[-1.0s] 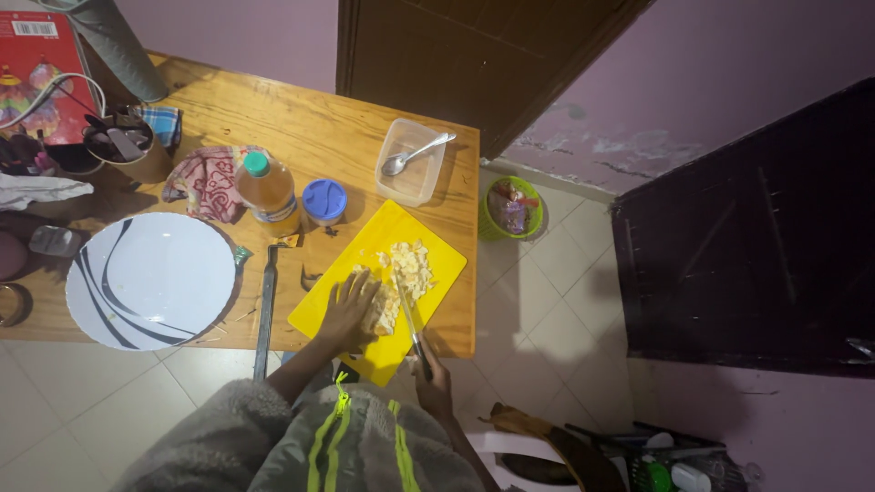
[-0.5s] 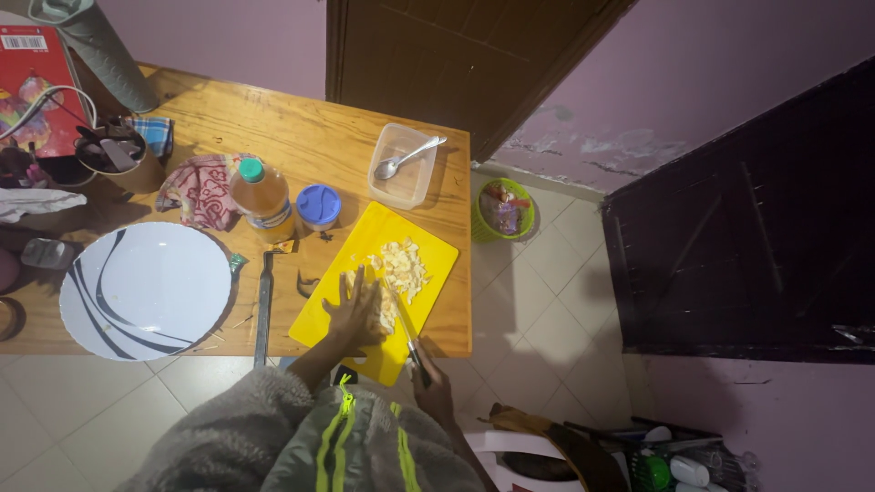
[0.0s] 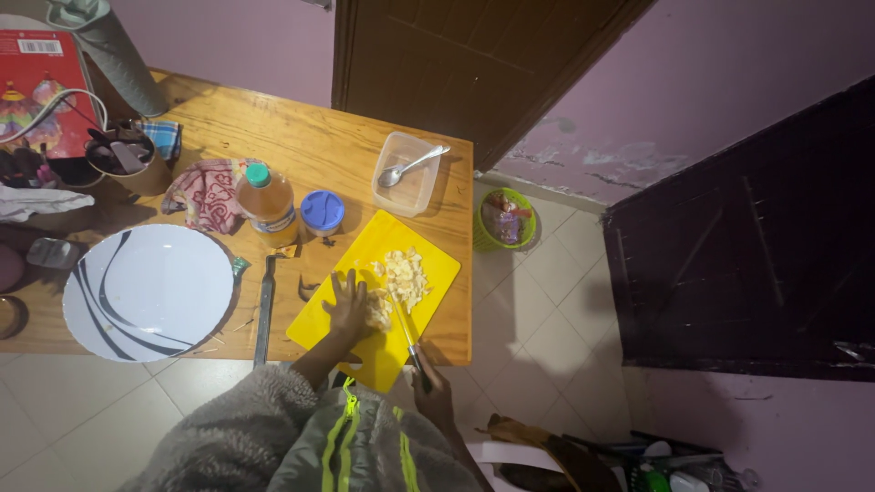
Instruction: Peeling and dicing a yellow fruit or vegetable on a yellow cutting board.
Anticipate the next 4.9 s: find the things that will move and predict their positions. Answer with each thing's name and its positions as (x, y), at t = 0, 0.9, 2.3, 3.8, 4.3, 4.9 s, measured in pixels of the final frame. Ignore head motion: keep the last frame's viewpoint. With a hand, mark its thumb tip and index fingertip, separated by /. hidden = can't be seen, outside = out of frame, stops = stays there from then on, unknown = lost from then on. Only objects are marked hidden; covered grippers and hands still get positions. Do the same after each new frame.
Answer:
kitchen knife with dark handle: (409, 340) (399, 342) (384, 340) (384, 331) (392, 346) (391, 341)
left hand: (380, 332)/(363, 282) (355, 314)/(353, 301) (327, 314)/(304, 299) (346, 309)/(335, 310) stops
right hand: (414, 370)/(419, 347) (405, 371)/(408, 348) (394, 370)/(393, 345) (393, 360)/(392, 334) (400, 378)/(400, 351) (397, 367)/(396, 341)

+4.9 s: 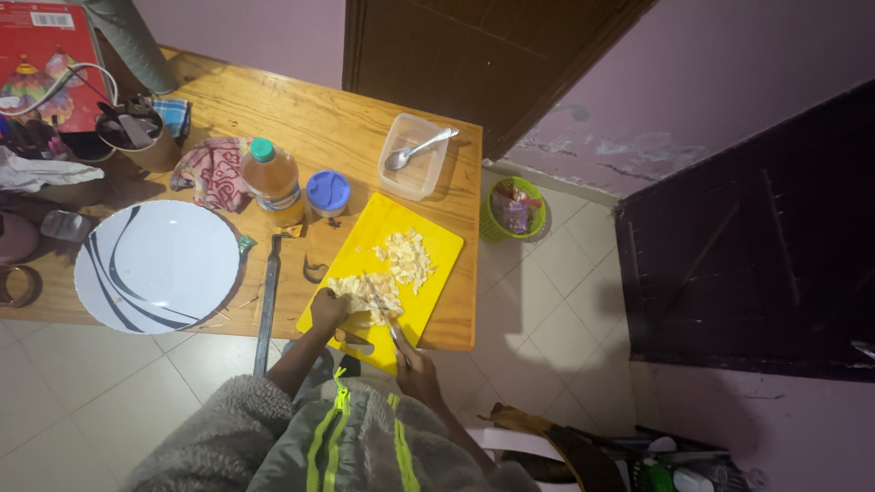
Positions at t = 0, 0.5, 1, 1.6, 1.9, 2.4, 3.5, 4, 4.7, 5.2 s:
kitchen knife with dark handle: (391, 327) (391, 328) (392, 326) (401, 348) (393, 351) (395, 372) (424, 340) (412, 331) (388, 315) (371, 313)
ragged elongated chunk of pale yellow fruit: (346, 288) (347, 289) (349, 288) (339, 281) (339, 276) (361, 229) (380, 214) stops
flat scored slab of pale yellow fruit: (386, 299) (386, 299) (386, 299) (386, 299) (386, 299) (386, 299) (386, 299) (385, 292) (356, 279) (350, 282)
left hand: (346, 294)/(336, 296) (348, 293)/(336, 294) (349, 290)/(346, 289) (337, 283)/(330, 280) (335, 275)/(330, 269) (355, 230)/(348, 224) (335, 316)/(329, 307) (324, 330)/(314, 306) (332, 331)/(317, 292) (357, 307)/(349, 269)
right hand: (397, 352)/(397, 327) (401, 362)/(402, 336) (403, 359)/(403, 336) (417, 387)/(416, 359) (410, 388)/(410, 360) (410, 401)/(407, 373) (436, 375)/(438, 349) (415, 364)/(418, 342) (393, 347)/(396, 324) (376, 343)/(375, 317)

